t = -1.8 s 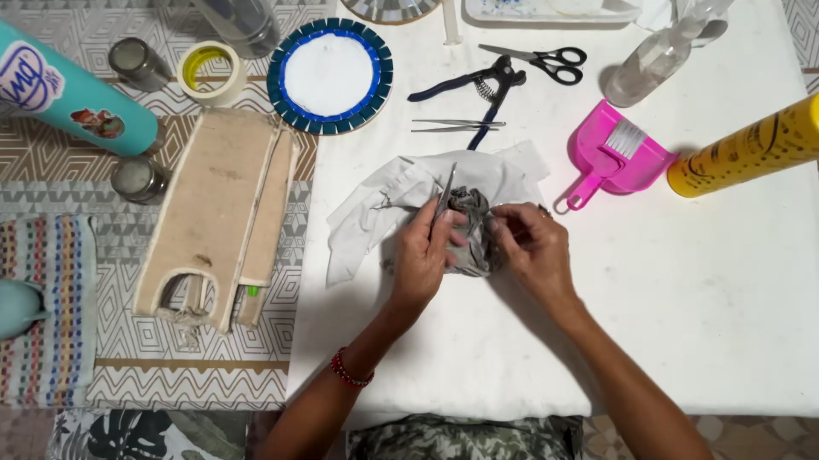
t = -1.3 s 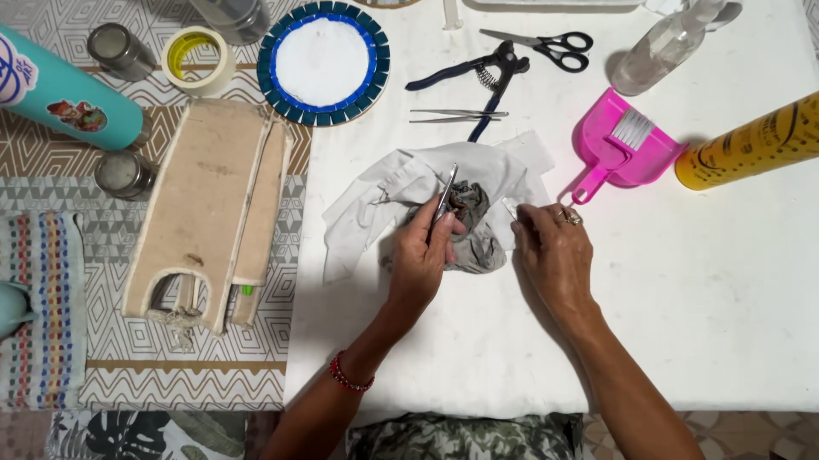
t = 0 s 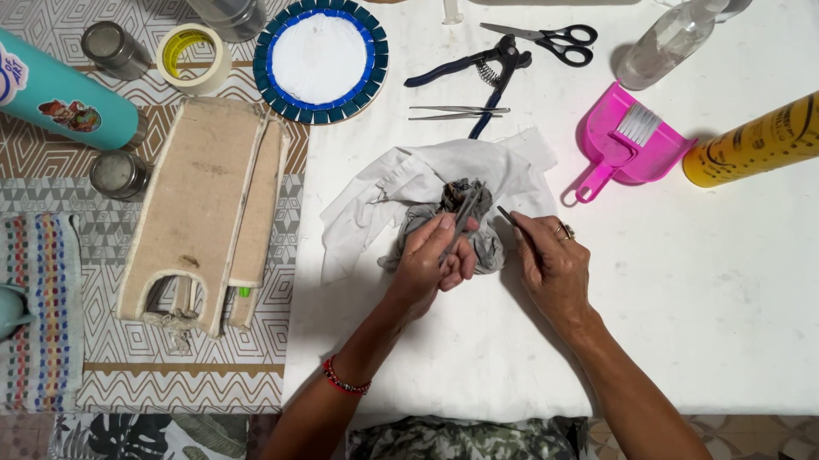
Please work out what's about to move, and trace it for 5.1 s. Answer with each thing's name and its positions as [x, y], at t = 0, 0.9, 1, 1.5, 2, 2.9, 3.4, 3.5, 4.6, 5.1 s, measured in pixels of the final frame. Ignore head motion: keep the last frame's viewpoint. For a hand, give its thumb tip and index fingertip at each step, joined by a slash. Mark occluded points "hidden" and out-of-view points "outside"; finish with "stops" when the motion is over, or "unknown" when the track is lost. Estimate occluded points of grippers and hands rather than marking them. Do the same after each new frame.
long metal tweezers: [463, 220] [469, 233] [468, 233] [468, 232] [464, 230] [469, 232] [468, 232] [471, 229] [468, 200] [476, 227]
small knife with pale handle: [511, 218] [487, 232] [480, 235] [507, 216] [512, 215] [475, 244] [502, 228] [513, 219] [530, 248] [530, 248]
clear spray bottle: [668, 43] [668, 43] [668, 43] [668, 43] [668, 43] [668, 43] [668, 43] [668, 43] [623, 203] [516, 329]
left hand: [447, 219]/[475, 225] [459, 225]/[480, 234] [458, 225]/[479, 235] [465, 222]/[475, 252] [453, 231]/[487, 241] [451, 206]/[493, 240] [456, 211]/[492, 247] [462, 233]/[491, 235] [438, 226]/[455, 197] [448, 259]/[442, 247]
right hand: [519, 230]/[512, 215] [487, 246]/[484, 232] [485, 248]/[482, 236] [512, 226]/[509, 213] [522, 229]/[518, 214] [486, 263]/[480, 254] [508, 242]/[506, 230] [522, 234]/[519, 223] [622, 177]/[626, 129] [499, 292]/[488, 284]

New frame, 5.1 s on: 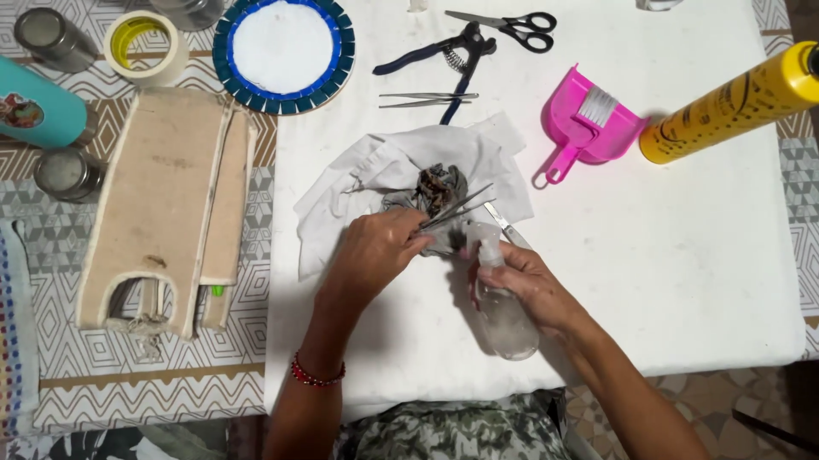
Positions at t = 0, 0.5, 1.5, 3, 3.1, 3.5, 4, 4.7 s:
long metal tweezers: [453, 211] [455, 208] [455, 208] [455, 208] [456, 209] [451, 187] [414, 145] [424, 154]
crumpled gray rag: [433, 211] [433, 211] [433, 211] [433, 211] [433, 211] [437, 219] [492, 192] [478, 204]
clear spray bottle: [500, 300] [497, 289] [513, 290] [652, 208] stops
left hand: [428, 243]/[422, 232] [296, 188]/[247, 170] [395, 201]/[404, 185] [429, 211]/[437, 191] [413, 197]/[433, 208] [416, 205]/[423, 206] [409, 188]/[408, 158] [402, 190]/[409, 163]
right hand: [479, 272]/[468, 265] [481, 253]/[469, 249] [502, 258]/[491, 249] unknown

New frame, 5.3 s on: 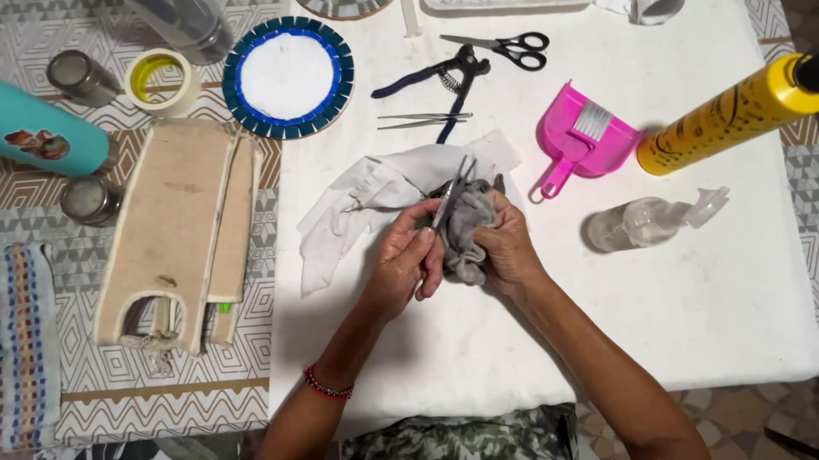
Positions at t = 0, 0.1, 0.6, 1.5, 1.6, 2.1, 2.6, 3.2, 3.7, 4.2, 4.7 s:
long metal tweezers: [450, 195] [459, 201] [470, 212] [464, 228] [463, 230] [460, 238] [457, 239] [449, 242] [470, 226] [488, 221] [481, 217]
left hand: [426, 231]/[438, 202] [432, 234]/[445, 206] [438, 242]/[457, 216] [454, 258]/[480, 229] [455, 258]/[479, 227] [464, 258]/[461, 223] [446, 247]/[431, 233] [439, 236]/[431, 223] [449, 245]/[451, 233] [457, 251]/[462, 254] [451, 247]/[458, 257]
right hand: [461, 230]/[472, 212] [456, 230]/[463, 210] [455, 230]/[449, 230] [506, 197]/[509, 191] [500, 199]/[501, 196] [488, 216]/[477, 212] [480, 240]/[474, 243] [474, 240]/[478, 247] [496, 209]/[495, 205] [502, 213]/[499, 209] [473, 231]/[471, 225]

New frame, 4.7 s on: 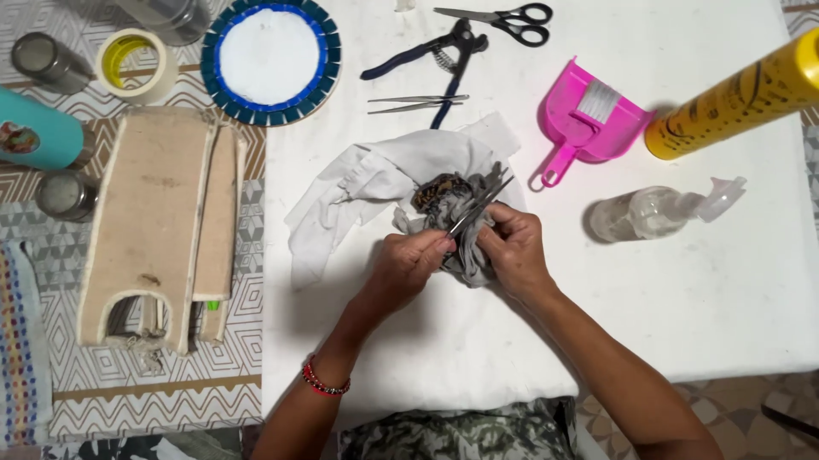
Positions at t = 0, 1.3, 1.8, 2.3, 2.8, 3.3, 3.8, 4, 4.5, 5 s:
long metal tweezers: [477, 207] [460, 210] [476, 203] [483, 214] [456, 187] [471, 199] [465, 199] [456, 191] [472, 209] [476, 212]
crumpled gray rag: [461, 222] [462, 219] [472, 219] [486, 217] [474, 218] [464, 217] [455, 220] [455, 219] [461, 221] [464, 223]
left hand: [445, 240]/[454, 249] [442, 241]/[450, 242] [453, 246]/[456, 245] [458, 247]/[462, 251] [435, 234]/[452, 245] [445, 239]/[463, 247] [440, 233]/[451, 258] [448, 240]/[449, 271] [458, 248]/[446, 289] [461, 249]/[448, 278]
right hand: [469, 222]/[467, 216] [464, 231]/[467, 210] [489, 201]/[492, 195] [518, 179]/[521, 171] [504, 180]/[484, 185] [473, 199]/[465, 202] [455, 226]/[449, 231] [458, 226]/[451, 230] [482, 198]/[476, 203] [484, 205]/[478, 210]

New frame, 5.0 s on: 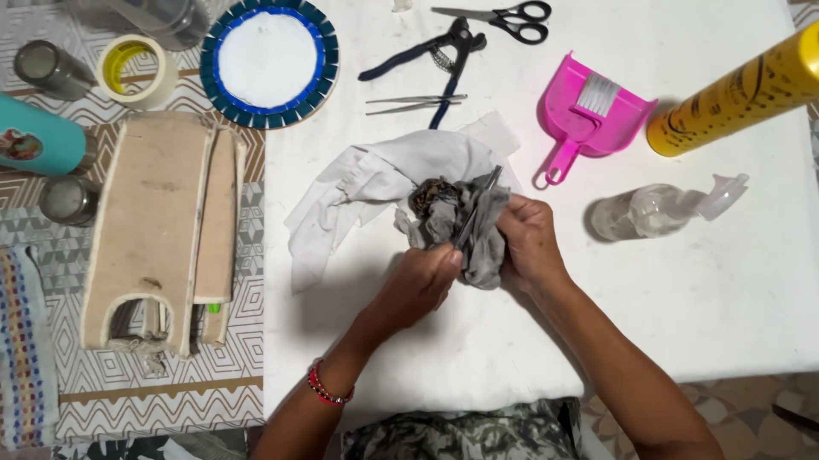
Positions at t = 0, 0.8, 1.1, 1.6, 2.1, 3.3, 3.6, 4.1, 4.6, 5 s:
long metal tweezers: [475, 211] [474, 182] [421, 196] [381, 206] [377, 225] [427, 227] [457, 224] [477, 211] [480, 219] [487, 223]
crumpled gray rag: [463, 222] [456, 223] [450, 228] [446, 216] [444, 219] [449, 234] [457, 224] [457, 225] [466, 228] [462, 230]
left hand: [460, 249]/[447, 278] [454, 244]/[450, 266] [421, 227]/[409, 215] [396, 209]/[403, 216] [352, 205]/[362, 212] [427, 221]/[420, 194] [453, 247]/[433, 226] [454, 251]/[443, 257] [445, 247]/[439, 279] [447, 247]/[435, 276]
right hand: [483, 204]/[477, 209] [459, 221]/[459, 230] [454, 234]/[455, 255] [436, 251]/[447, 263] [433, 259]/[448, 272] [434, 247]/[430, 231] [458, 228]/[451, 214] [468, 225]/[466, 220] [483, 211]/[484, 211] [474, 222]/[473, 227]

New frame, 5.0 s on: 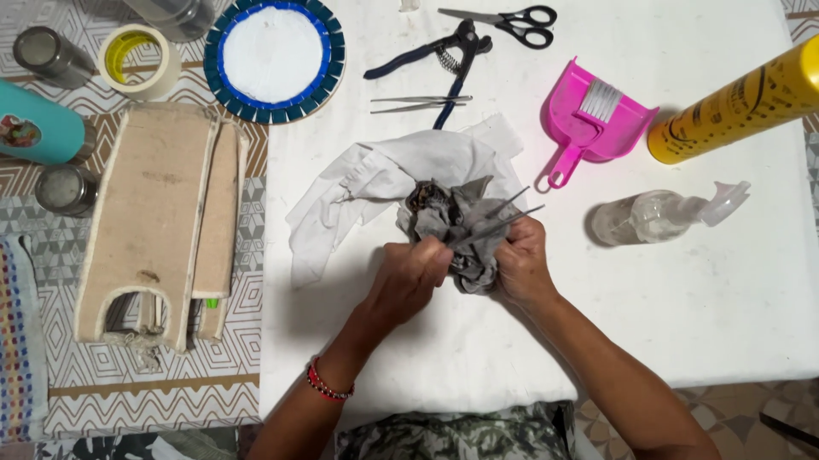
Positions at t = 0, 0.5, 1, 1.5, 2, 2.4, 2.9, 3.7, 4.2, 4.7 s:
long metal tweezers: [490, 224] [487, 228] [453, 237] [399, 178] [478, 207] [491, 221] [494, 223] [496, 221] [493, 226] [502, 233]
small knife with pale handle: [504, 243] [504, 243] [504, 243] [504, 243] [495, 234] [513, 239] [477, 236] [468, 236] hidden hidden
crumpled gray rag: [463, 230] [466, 226] [475, 231] [459, 223] [452, 254] stops
left hand: [450, 247]/[437, 276] [449, 251]/[435, 259] [445, 244]/[443, 233] [393, 216]/[411, 216] [445, 237]/[452, 225] [450, 236]/[461, 230] [452, 239]/[463, 230] [455, 240]/[464, 222] [457, 239]/[463, 236] [459, 246]/[471, 231]
right hand: [477, 222]/[475, 228] [478, 222]/[472, 227] [489, 220]/[485, 218] [414, 265]/[413, 265] [510, 249]/[517, 233] [535, 242]/[528, 233] [484, 233]/[486, 231] [472, 239]/[478, 246] [471, 244]/[476, 250] [479, 240]/[482, 247]

